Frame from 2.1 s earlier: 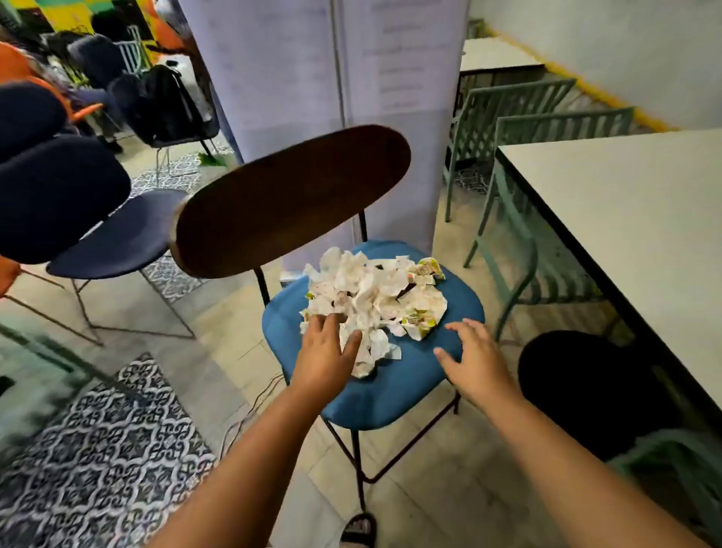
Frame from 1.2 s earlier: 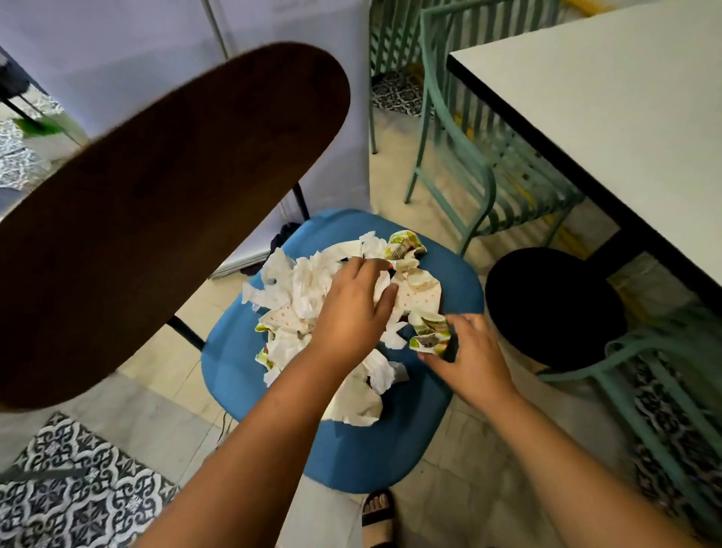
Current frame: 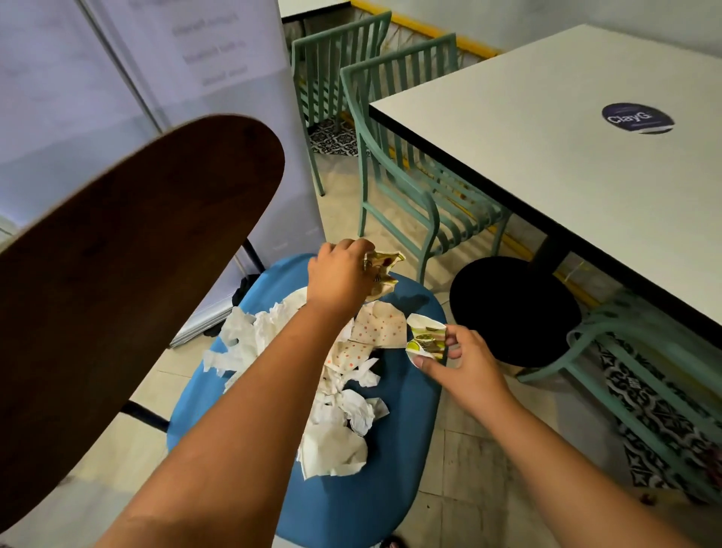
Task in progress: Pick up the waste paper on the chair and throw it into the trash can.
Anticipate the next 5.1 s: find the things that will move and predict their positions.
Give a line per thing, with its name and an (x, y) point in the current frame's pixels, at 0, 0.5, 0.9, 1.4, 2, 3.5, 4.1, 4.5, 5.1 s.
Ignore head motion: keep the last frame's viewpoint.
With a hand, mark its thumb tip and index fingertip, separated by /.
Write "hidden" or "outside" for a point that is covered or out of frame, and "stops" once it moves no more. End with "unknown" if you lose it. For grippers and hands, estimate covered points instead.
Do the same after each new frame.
crushed green-yellow paper cup: (426, 339) (590, 405) outside outside hidden hidden hidden hidden hidden
crushed green-yellow paper cup: (381, 273) (511, 352) outside outside outside hidden hidden hidden hidden
flattened polka-dot paper cup: (379, 324) (379, 324) (379, 324) (379, 324) (379, 324) (379, 324) (379, 324) (387, 322) (408, 283)
left hand: (374, 270)/(372, 242) (516, 351)/(512, 330) outside outside outside (483, 379)/(467, 373) (331, 313)/(323, 308) (327, 253)/(317, 254) (353, 289)/(350, 279)
right hand: (416, 355)/(438, 324) (569, 426)/(592, 397) outside outside outside (491, 430)/(496, 404) (391, 326)/(408, 302) (385, 325)/(392, 309) (405, 289)/(409, 276)

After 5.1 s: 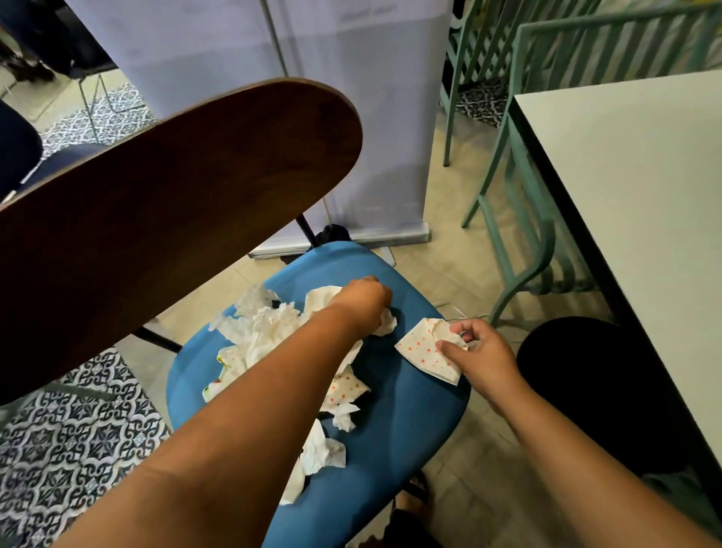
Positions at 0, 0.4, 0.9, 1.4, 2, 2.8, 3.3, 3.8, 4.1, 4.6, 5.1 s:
flattened polka-dot paper cup: (432, 348) (446, 345) (491, 440) outside outside hidden hidden hidden hidden hidden hidden
small white tissue scrap: (385, 322) (400, 308) (432, 385) outside outside outside hidden hidden hidden hidden hidden
left hand: (379, 315)/(385, 301) (389, 295)/(396, 290) (430, 378)/(429, 366) outside outside outside outside outside outside (231, 436)/(240, 417) (234, 307)/(236, 306)
right hand: (436, 345)/(448, 332) (451, 342)/(466, 331) (500, 455)/(525, 449) outside outside outside outside outside outside (326, 476)/(339, 463) (345, 298)/(357, 289)

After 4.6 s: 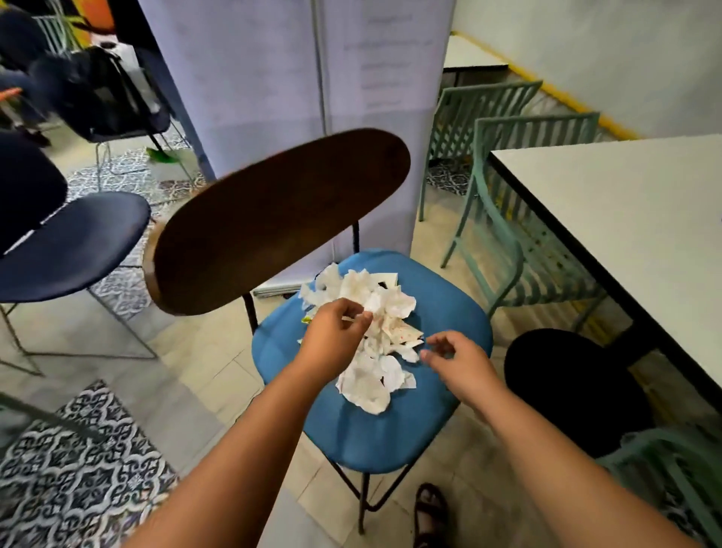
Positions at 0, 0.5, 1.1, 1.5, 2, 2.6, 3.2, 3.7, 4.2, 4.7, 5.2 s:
folded cream paper piece: (384, 280) (384, 280) (379, 278) (384, 265) (381, 265) (394, 259) (456, 286) (634, 490) outside outside hidden
crumpled white tissue: hidden hidden (331, 269) (331, 276) (335, 258) (336, 242) (396, 265) (583, 392) outside outside outside
left hand: (371, 309)/(365, 310) (343, 254)/(339, 259) (316, 256)/(315, 259) (336, 279)/(328, 270) (335, 256)/(329, 258) (334, 242)/(327, 240) (387, 263)/(386, 259) (577, 400)/(575, 392) outside outside outside
right hand: (418, 353)/(424, 347) (395, 267)/(399, 264) (389, 271)/(394, 273) (392, 261)/(396, 263) (391, 262)/(393, 265) (404, 260)/(406, 263) (472, 290)/(472, 296) (662, 518)/(666, 525) outside outside outside

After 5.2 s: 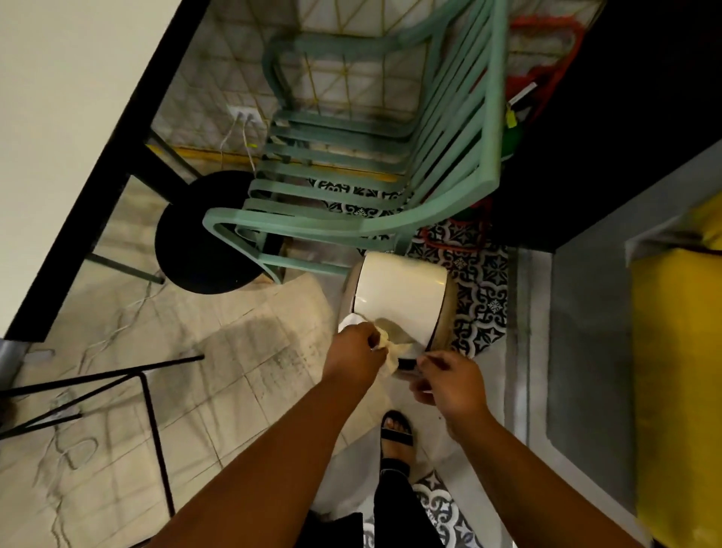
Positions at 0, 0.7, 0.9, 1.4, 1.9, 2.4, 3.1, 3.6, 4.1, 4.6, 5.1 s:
small white tissue wad: outside outside outside outside outside outside outside outside outside outside (306, 376)
large crumpled white tissue: outside outside outside outside outside outside outside outside outside outside (200, 366)
left hand: (384, 345)/(378, 344) (373, 341)/(367, 353) (280, 349)/(284, 357) outside outside outside outside outside outside outside (172, 369)/(167, 361)
right hand: (420, 358)/(416, 361) (389, 361)/(390, 364) (292, 365)/(301, 364) outside outside outside outside outside outside outside (294, 376)/(298, 381)

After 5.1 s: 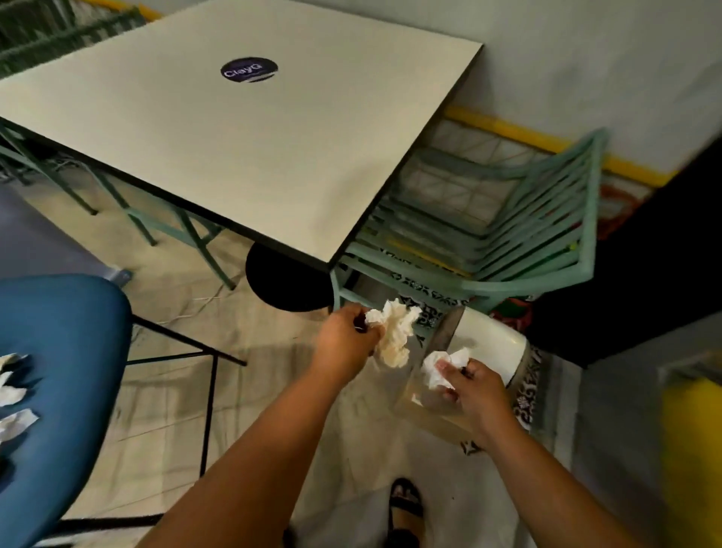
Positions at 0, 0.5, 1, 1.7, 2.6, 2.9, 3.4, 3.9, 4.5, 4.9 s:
small white tissue wad: (444, 366) (465, 368) hidden hidden hidden hidden hidden hidden hidden hidden
large crumpled white tissue: (394, 330) (427, 345) (462, 370) hidden hidden hidden hidden hidden hidden hidden
flattened polka-dot paper cup: (13, 371) (13, 371) (13, 371) (13, 371) (13, 371) (13, 371) (13, 371) (0, 374) outside outside
white trash can swing lid: (487, 345) (505, 331) (496, 343) (506, 343) hidden hidden hidden hidden hidden hidden
left hand: (380, 324)/(373, 320) (428, 338)/(419, 330) (465, 358)/(457, 351) (500, 374)/(491, 379) (109, 326)/(122, 344) outside outside outside outside outside
right hand: (439, 362)/(439, 367) (466, 373)/(474, 363) (497, 389)/(495, 378) (529, 399)/(528, 390) (191, 354)/(191, 347) (62, 405)/(57, 395) outside outside outside (17, 265)/(12, 266)

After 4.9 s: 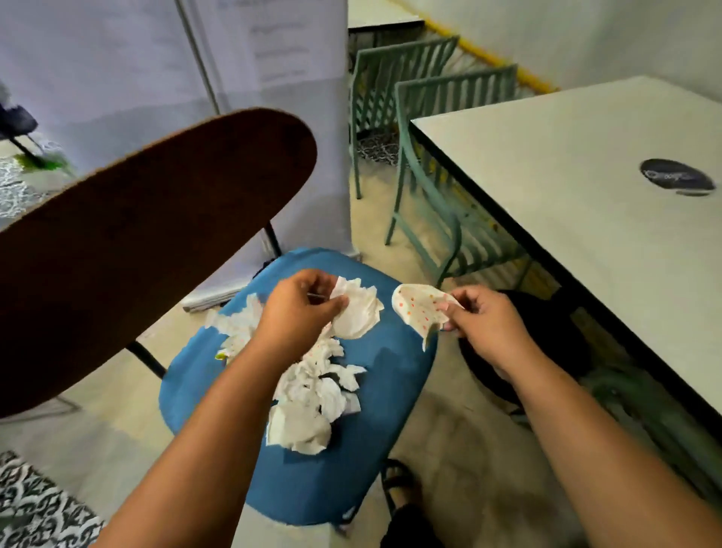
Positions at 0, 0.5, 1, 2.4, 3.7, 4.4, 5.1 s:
flattened polka-dot paper cup: (421, 308) (587, 487) outside hidden hidden hidden hidden
crumpled white tissue: (354, 307) (511, 418) outside outside hidden hidden hidden
flattened polka-dot paper cup: (309, 348) (309, 348) (309, 348) (309, 348) (309, 348) (309, 348) (346, 286)
left hand: (348, 298)/(336, 295) (522, 420)/(517, 403) outside outside (377, 443)/(375, 458) (273, 303)/(278, 309) (303, 318)/(303, 300)
right hand: (442, 304)/(439, 304) (633, 519)/(633, 512) outside outside (428, 484)/(431, 492) (316, 342)/(342, 337) (347, 301)/(359, 288)

